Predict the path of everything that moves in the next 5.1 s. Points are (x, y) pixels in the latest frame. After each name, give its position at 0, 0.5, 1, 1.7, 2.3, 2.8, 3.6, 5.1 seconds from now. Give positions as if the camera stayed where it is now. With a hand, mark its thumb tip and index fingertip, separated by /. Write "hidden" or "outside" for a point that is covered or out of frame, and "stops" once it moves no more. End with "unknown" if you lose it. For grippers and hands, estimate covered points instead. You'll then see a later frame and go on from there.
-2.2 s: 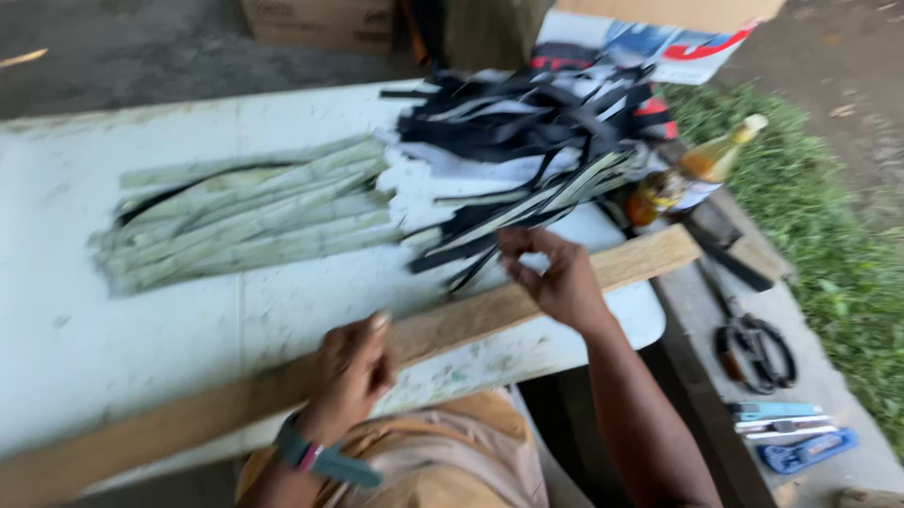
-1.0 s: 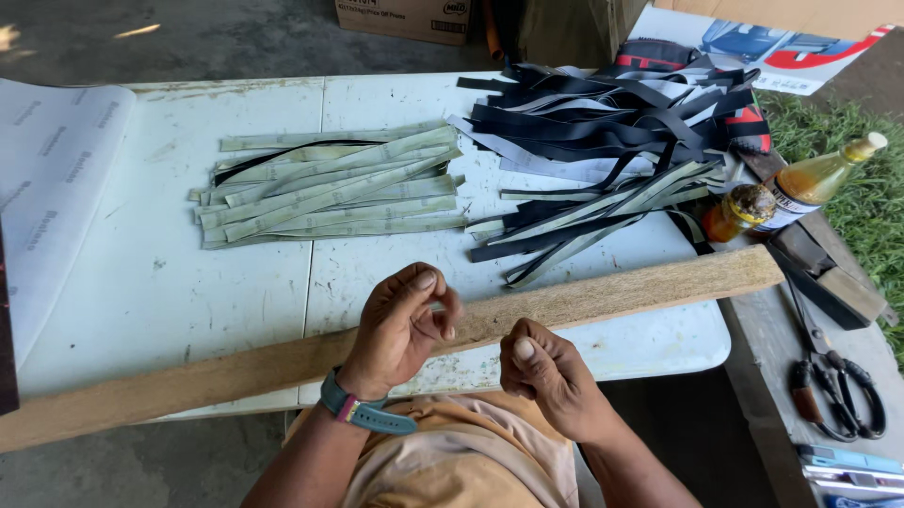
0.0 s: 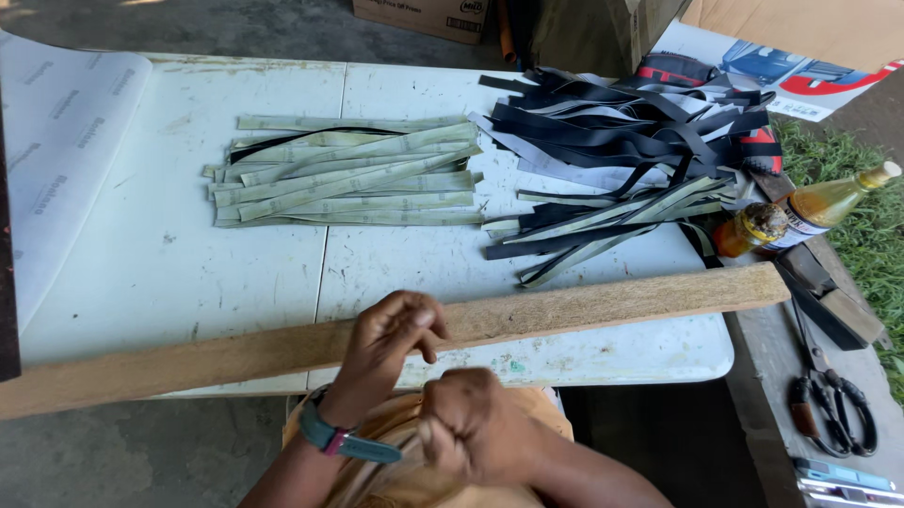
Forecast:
pale green strip with black backing: (350, 219) (350, 219) (364, 206) (402, 174) (504, 197) (519, 215) (554, 320) (513, 306)
left hand: (420, 317)/(432, 327) (366, 353)/(367, 336) (407, 277)/(399, 270) (356, 126)/(359, 134) (389, 237)/(379, 236) (306, 242)/(320, 214) (419, 327)/(415, 299) (601, 310)/(619, 287)
right hand: (414, 446)/(437, 439) (475, 207)/(476, 201) (472, 197)/(474, 196) (474, 231)/(451, 205) (598, 187)/(608, 180) (714, 210)/(685, 201) (636, 304)/(633, 285) (635, 304)/(639, 283)

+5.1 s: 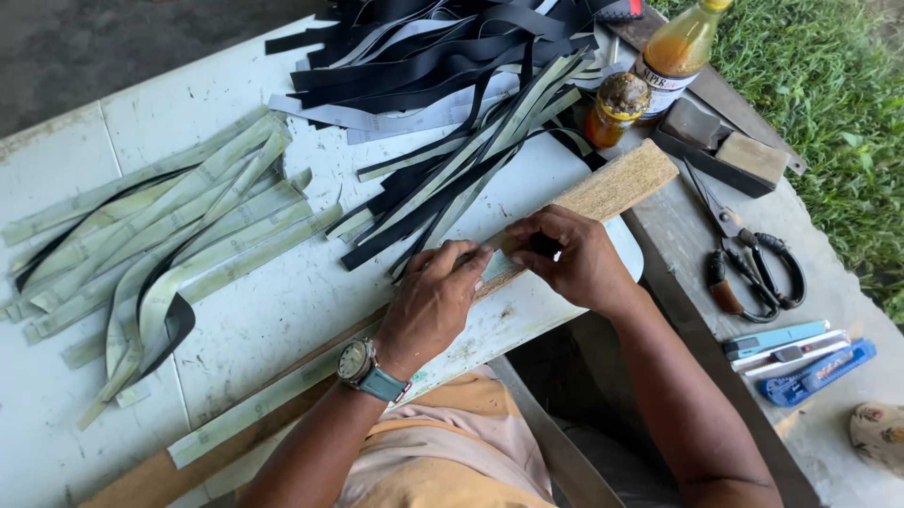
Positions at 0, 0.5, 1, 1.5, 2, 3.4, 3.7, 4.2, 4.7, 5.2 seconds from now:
pale green strip with black backing: (336, 361) (325, 364) (311, 376) (307, 375) (315, 370) (348, 343) (348, 337) (374, 337) (367, 345) (358, 346)
left hand: (478, 283)/(489, 249) (465, 289)/(489, 258) (457, 293)/(472, 274) (451, 295)/(457, 287) (454, 297)/(454, 290) (408, 324)/(417, 309) (394, 333)/(401, 317) (372, 355)/(381, 338) (346, 371)/(354, 353) (317, 387)/(326, 366)
right hand: (516, 257)/(512, 233) (531, 277)/(529, 243) (518, 304)/(498, 250) (514, 301)/(482, 261) (505, 308)/(474, 266) (490, 323)/(439, 286) (478, 332)/(430, 296) (452, 345)/(408, 313) (427, 364)/(381, 329) (403, 379)/(351, 345)

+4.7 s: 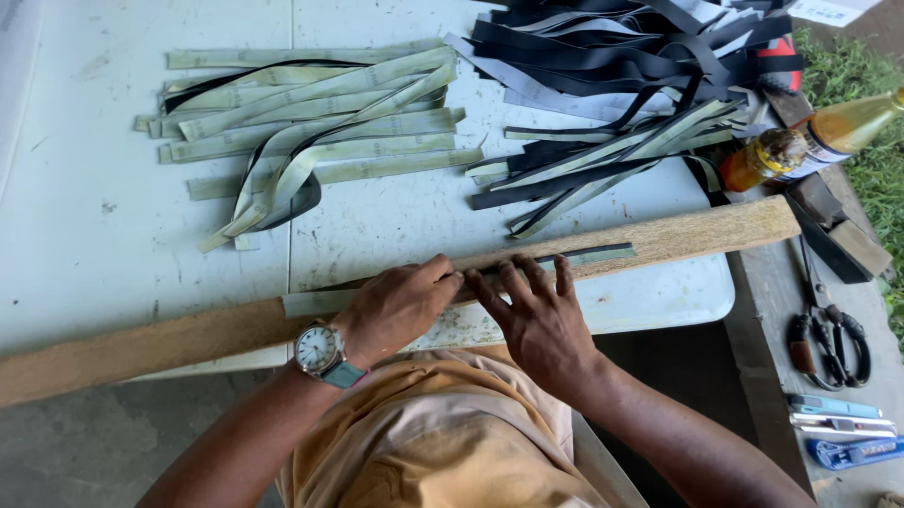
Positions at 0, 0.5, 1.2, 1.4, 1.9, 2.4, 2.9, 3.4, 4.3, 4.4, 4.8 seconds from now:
pale green strip with black backing: (463, 278) (461, 275) (449, 274) (454, 276) (455, 281) (468, 274) (463, 275) (463, 272) (433, 281) (431, 282) (426, 284)
left hand: (439, 294)/(449, 280) (410, 298)/(422, 283) (367, 307)/(381, 290) (357, 310)/(369, 292) (334, 318)/(348, 300) (307, 323)/(326, 301) (295, 336)/(310, 312) (306, 347)/(300, 305) (292, 348)/(288, 309) (292, 351)/(286, 309) (289, 350)/(281, 315)
right hand: (508, 315)/(479, 269) (483, 321)/(450, 272) (434, 332)/(413, 278) (434, 328)/(401, 279) (415, 328)/(381, 282) (398, 332)/(353, 288) (378, 336)/(328, 296) (366, 332)/(325, 294) (520, 303)/(490, 262) (533, 303)/(503, 260) (592, 287)/(562, 249)

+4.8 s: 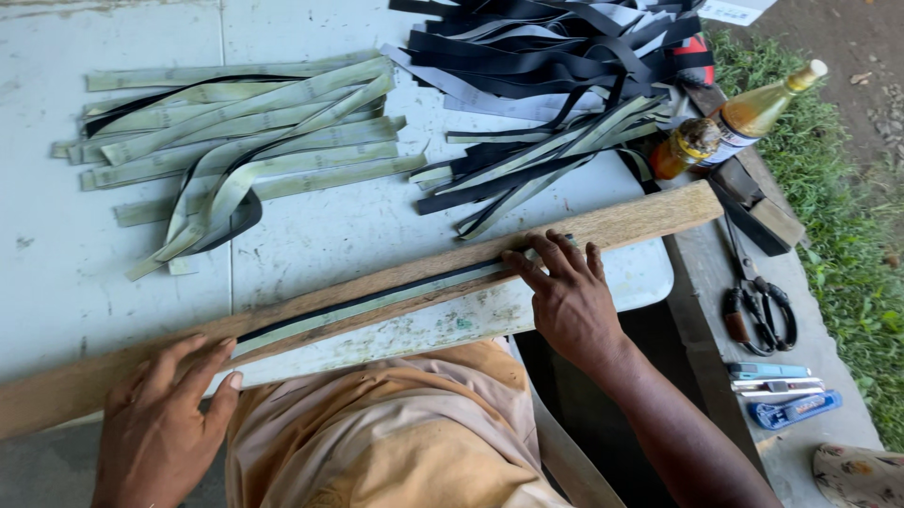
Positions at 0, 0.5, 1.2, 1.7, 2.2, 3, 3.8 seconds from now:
pale green strip with black backing: (379, 299) (388, 299) (383, 286) (387, 272) (534, 172) stops
pale green strip with black backing: (275, 188) (275, 188) (275, 188) (275, 188) (275, 188) (275, 193) (414, 259)
left hand: (235, 381)/(224, 345) (234, 382)/(222, 348) (225, 363)/(216, 348) (229, 344)/(209, 327) (228, 257)/(223, 250) (339, 196)/(328, 184) (254, 326)/(256, 308)
right hand: (540, 288)/(508, 253) (551, 257)/(552, 247) (573, 254)/(571, 225) (577, 190)/(577, 185) (632, 150)/(652, 81) (407, 167)/(404, 167) (585, 215)/(585, 198)

